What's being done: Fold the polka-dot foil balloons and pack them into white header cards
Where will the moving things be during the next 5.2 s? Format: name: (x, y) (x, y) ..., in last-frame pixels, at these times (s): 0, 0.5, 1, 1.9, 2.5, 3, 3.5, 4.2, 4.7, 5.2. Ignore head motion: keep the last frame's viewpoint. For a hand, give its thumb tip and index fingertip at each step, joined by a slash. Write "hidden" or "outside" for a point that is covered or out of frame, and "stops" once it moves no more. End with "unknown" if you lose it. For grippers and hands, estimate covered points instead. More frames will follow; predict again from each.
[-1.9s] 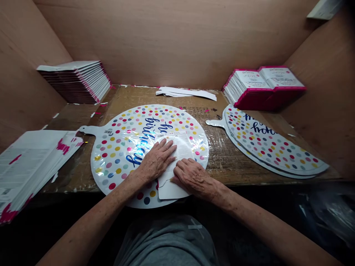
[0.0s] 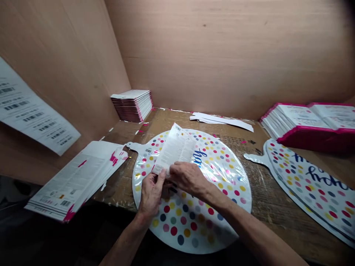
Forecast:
white header card: (174, 151) (131, 96) (132, 93) stops
polka-dot foil balloon: (197, 174) (197, 174) (197, 174) (195, 170) (194, 167) (200, 175) (208, 175) (215, 178) (203, 180) (212, 142)
left hand: (167, 168)/(168, 175) (122, 98)/(122, 102) (151, 168)/(140, 156) (117, 161)/(117, 162) (148, 151)/(147, 152) (177, 171)/(173, 160) (186, 200)/(179, 202) (195, 183)/(177, 179) (217, 179)/(214, 163) (189, 149)/(188, 156)

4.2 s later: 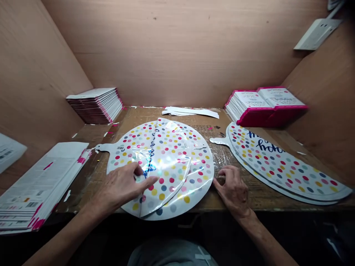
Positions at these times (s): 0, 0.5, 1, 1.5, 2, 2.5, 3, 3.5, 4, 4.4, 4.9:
polka-dot foil balloon: (172, 164) (173, 169) (176, 133) (175, 138) (174, 138) (161, 160) (155, 168) (153, 162) (152, 160) (146, 153) (144, 155)
left hand: (158, 173)/(145, 173) (185, 166)/(183, 152) (157, 143)/(159, 150) (165, 144)/(162, 133) (168, 145)/(159, 134) (159, 161)/(157, 160) (133, 182)/(148, 172) (137, 182)/(149, 171) (141, 180)/(149, 169) (134, 163)/(136, 157) (138, 164)/(143, 153)
right hand: (215, 175)/(217, 171) (203, 173)/(189, 161) (194, 138)/(197, 145) (199, 138)/(201, 142) (188, 149)/(186, 150) (158, 205)/(154, 172) (170, 184)/(156, 174) (153, 202)/(143, 198) (159, 185)/(153, 179) (163, 153)/(168, 160) (154, 155)/(156, 146)

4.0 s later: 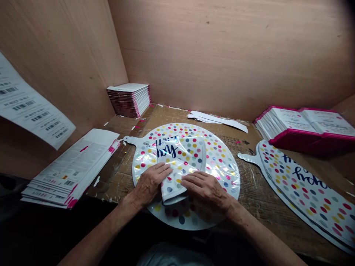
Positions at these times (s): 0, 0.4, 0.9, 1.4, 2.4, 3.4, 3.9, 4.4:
polka-dot foil balloon: (180, 164) (175, 155) (172, 157) (175, 165) (169, 153) (189, 189) (206, 185) (205, 198)
white header card: (77, 161) (77, 161) (77, 161) (77, 161) (77, 161) (80, 156) (144, 147) (171, 161)
left hand: (165, 181)/(174, 171) (160, 162)/(160, 156) (161, 164)/(166, 153) (154, 165)/(172, 160) (165, 156)/(161, 146) (98, 162)/(91, 164) (128, 160)/(131, 162) (181, 183)/(177, 171)
right hand: (186, 192)/(179, 184) (189, 157)/(192, 166) (179, 158)/(181, 149) (186, 178)/(176, 175) (169, 141)/(171, 138) (186, 166)/(192, 173) (205, 166)/(204, 168) (202, 177)/(202, 182)

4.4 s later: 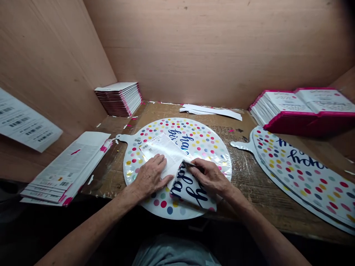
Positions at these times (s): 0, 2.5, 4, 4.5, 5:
white header card: (162, 155) (167, 155) (198, 185) (194, 180) (203, 175)
left hand: (171, 176)/(168, 164) (155, 160)/(184, 165) (200, 183)/(202, 171) (196, 228)/(194, 210) (195, 192)/(182, 178)

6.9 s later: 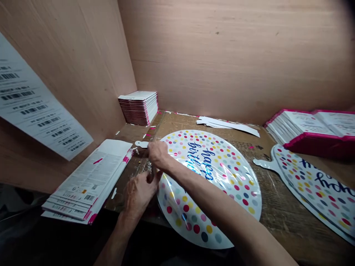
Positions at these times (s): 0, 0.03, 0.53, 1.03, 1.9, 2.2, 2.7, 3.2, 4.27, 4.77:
polka-dot foil balloon: (209, 174) (209, 174) (208, 175) (207, 175) (201, 181) (210, 179) (206, 172) (221, 169) (211, 178) (216, 144)
left hand: (157, 172)/(154, 181) (156, 170)/(153, 179) (151, 151)/(154, 156) (155, 148)/(153, 156) unknown

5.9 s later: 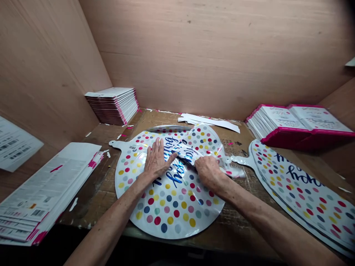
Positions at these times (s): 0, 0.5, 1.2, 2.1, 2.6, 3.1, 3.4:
polka-dot foil balloon: (194, 150) (172, 185) (160, 161) (162, 172) (166, 163) (153, 196) (172, 200)
left hand: (174, 155)/(162, 142) (162, 175)/(156, 174) (145, 171)/(142, 166) (146, 182)/(155, 174) (153, 165)/(153, 163) (145, 169)/(141, 163) (73, 185)/(66, 186)
right hand: (200, 166)/(197, 167) (186, 224)/(177, 181) (168, 153)/(173, 158) (177, 179)/(167, 177) (166, 154)/(170, 148) (144, 180)/(151, 181) (163, 182)/(172, 187)

